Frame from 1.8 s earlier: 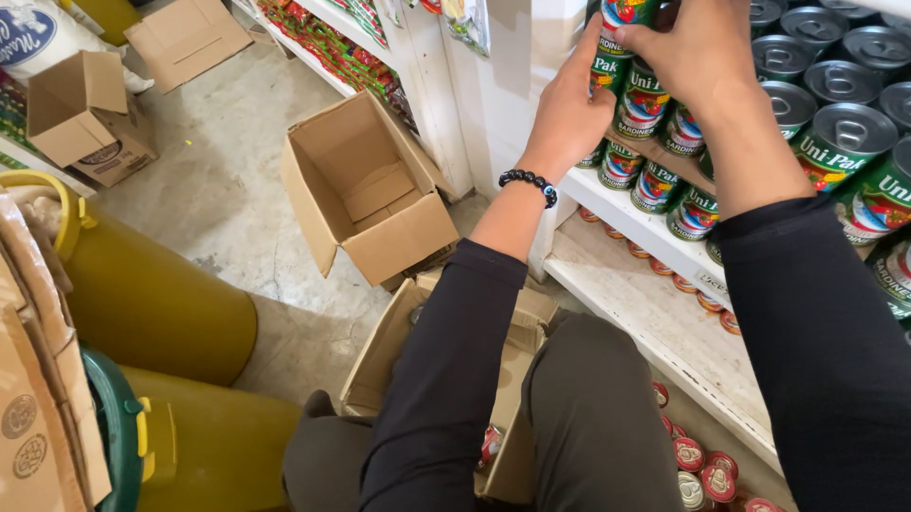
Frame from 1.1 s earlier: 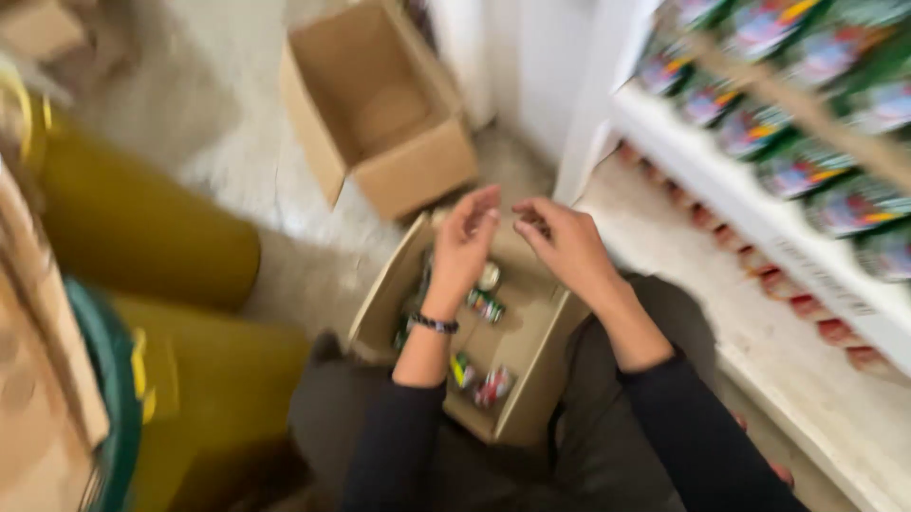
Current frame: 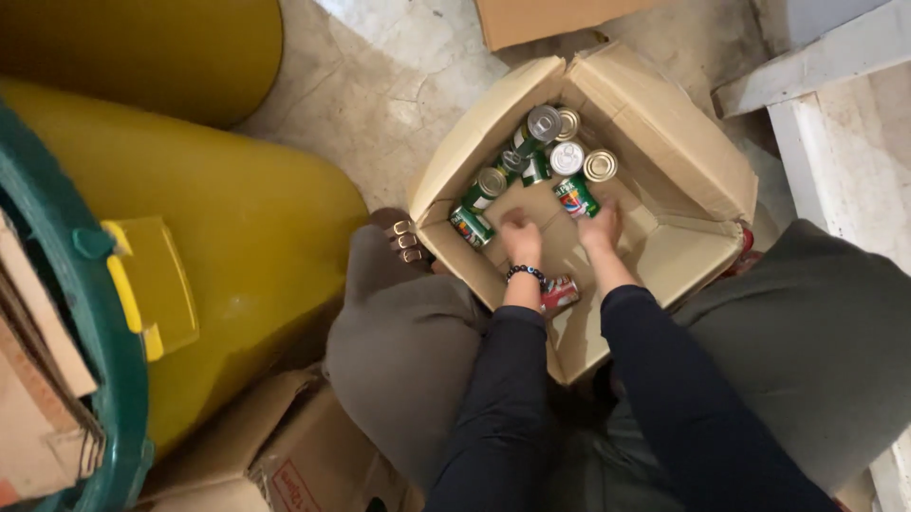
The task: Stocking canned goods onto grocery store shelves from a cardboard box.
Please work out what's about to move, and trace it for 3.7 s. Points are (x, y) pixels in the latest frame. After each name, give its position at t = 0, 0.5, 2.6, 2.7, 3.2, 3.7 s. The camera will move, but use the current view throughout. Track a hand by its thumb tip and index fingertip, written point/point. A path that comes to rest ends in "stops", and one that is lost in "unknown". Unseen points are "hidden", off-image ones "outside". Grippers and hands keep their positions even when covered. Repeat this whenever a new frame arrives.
green Uni-Pak sardine can: (575, 196) (549, 208) hidden hidden hidden hidden
left hand: (525, 221)/(518, 213) (539, 222)/(540, 223) unknown
right hand: (582, 211)/(603, 192) (550, 220)/(560, 226) unknown

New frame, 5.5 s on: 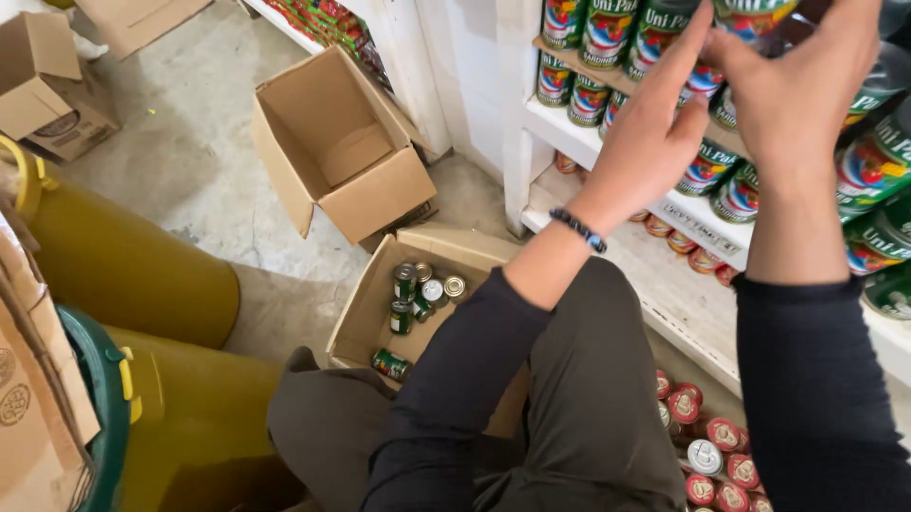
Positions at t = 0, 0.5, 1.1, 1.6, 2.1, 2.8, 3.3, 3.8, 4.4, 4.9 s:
green Uni-Pak sardine can: (393, 366) (393, 366) (393, 366) (393, 366) (391, 380) (382, 365) (395, 369) (387, 310) (595, 124) hidden
left hand: (702, 100)/(699, 13) (683, 31)/outside (576, 148)/(556, 88) (368, 320)/(362, 314) (403, 375)/(389, 382) (401, 368)/(403, 369) (412, 368)/(420, 369) (397, 321)/(401, 318) (553, 179)/(540, 131) (693, 60)/(705, 14)

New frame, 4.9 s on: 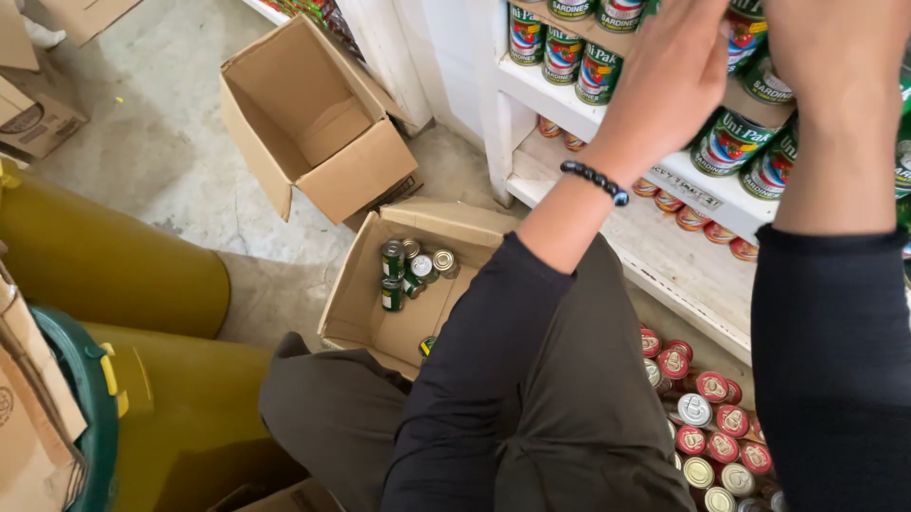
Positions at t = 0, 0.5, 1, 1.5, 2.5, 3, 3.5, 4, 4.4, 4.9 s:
green Uni-Pak sardine can: (393, 257) (393, 257) (393, 257) (393, 257) (361, 252) (422, 235) (559, 226) (635, 213) (854, 107) outside
left hand: (723, 32)/outside (686, 49)/(687, 4) (390, 219)/(386, 201) (375, 284)/(374, 281) (367, 256)/(346, 247) (397, 248)/(397, 225) (539, 266)/(517, 226) (587, 251)/(591, 207) (736, 194)/(738, 131) (788, 64)/outside

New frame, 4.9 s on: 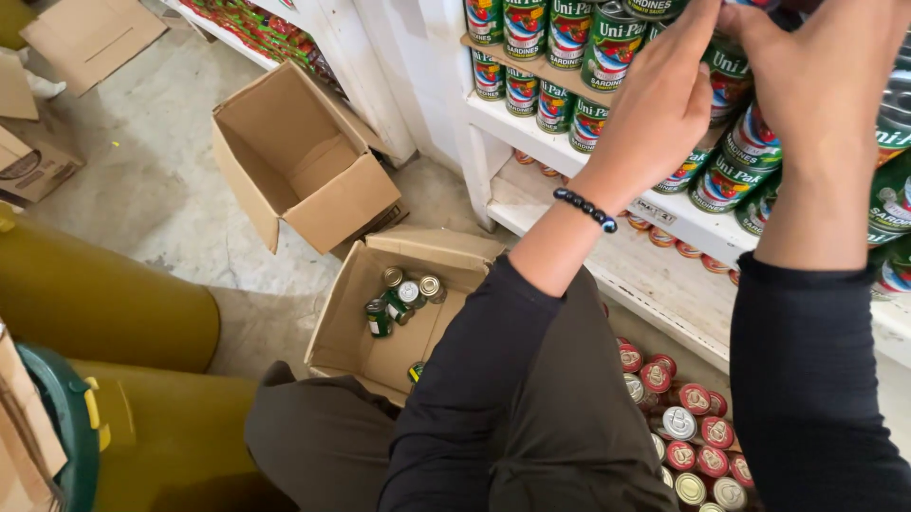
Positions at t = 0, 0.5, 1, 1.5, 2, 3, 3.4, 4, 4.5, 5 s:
green Uni-Pak sardine can: (430, 287) (430, 287) (430, 287) (430, 287) (445, 296) (434, 266) (686, 205) hidden hidden hidden
left hand: (702, 71)/outside (669, 109)/(655, 30) (377, 256)/(374, 240) (406, 315)/(405, 310) (448, 323)/(442, 312) (439, 295)/(417, 260) (631, 249)/(609, 186) (741, 98)/(756, 7) (727, 120)/(729, 29) (719, 133)/(714, 52)
right hand: (748, 37)/(778, 1) (739, 54)/(743, 30) (419, 276)/(418, 255) (427, 295)/(421, 287) (447, 311)/(444, 279) (439, 289)/(447, 258) (636, 232)/(699, 183) (805, 47)/(822, 31) (790, 52)/(795, 45) (798, 57)/(804, 46)

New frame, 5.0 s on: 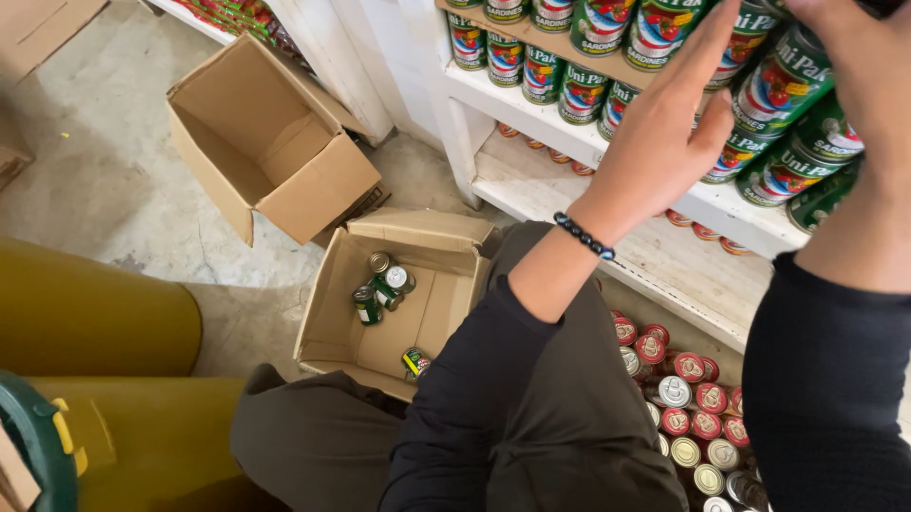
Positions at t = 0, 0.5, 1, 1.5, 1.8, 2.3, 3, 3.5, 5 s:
green Uni-Pak sardine can: (367, 304) (367, 304) (367, 304) (374, 309) (375, 309) (378, 305) (424, 287) (602, 240) hidden
left hand: (725, 100)/(723, 11) (395, 244)/(392, 223) (345, 315)/(344, 310) (370, 326)/(361, 320) (379, 316)/(354, 312) (355, 306)/(363, 303) (394, 272)/(420, 259) (578, 278)/(562, 218) (576, 189)/(564, 142)
right hand: (806, 14)/(811, 2) (470, 290)/(469, 261) (381, 306)/(374, 299) (390, 312)/(378, 300) (389, 319)/(377, 297) (379, 295)/(369, 291) (434, 301)/(432, 268) (591, 273)/(622, 212) (702, 181)/(718, 162)

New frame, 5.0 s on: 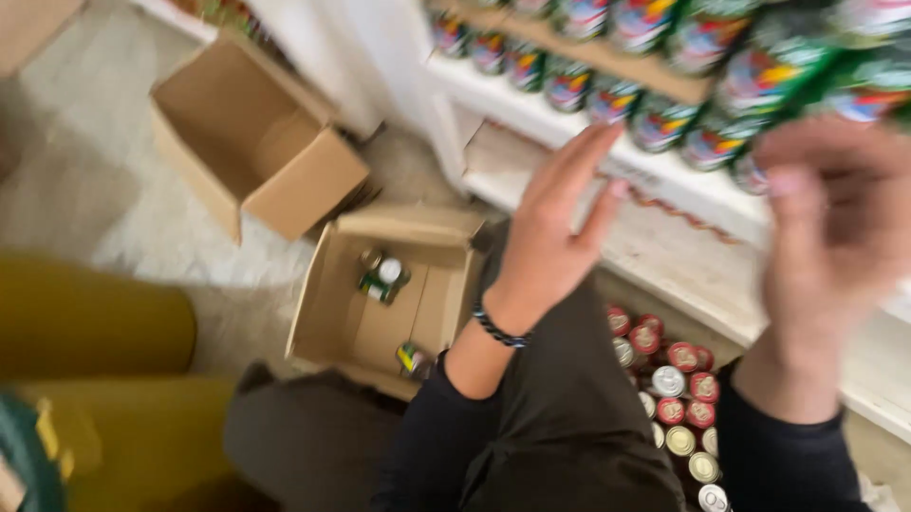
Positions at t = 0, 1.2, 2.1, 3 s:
green Uni-Pak sardine can: (390, 270) (403, 280) (355, 257) outside
left hand: (617, 184)/(604, 134) (391, 283)/(386, 281) (326, 275)/(336, 260) (901, 195)/outside
right hand: (753, 172)/(771, 151) (405, 289)/(406, 267) (359, 263)/(363, 242) outside

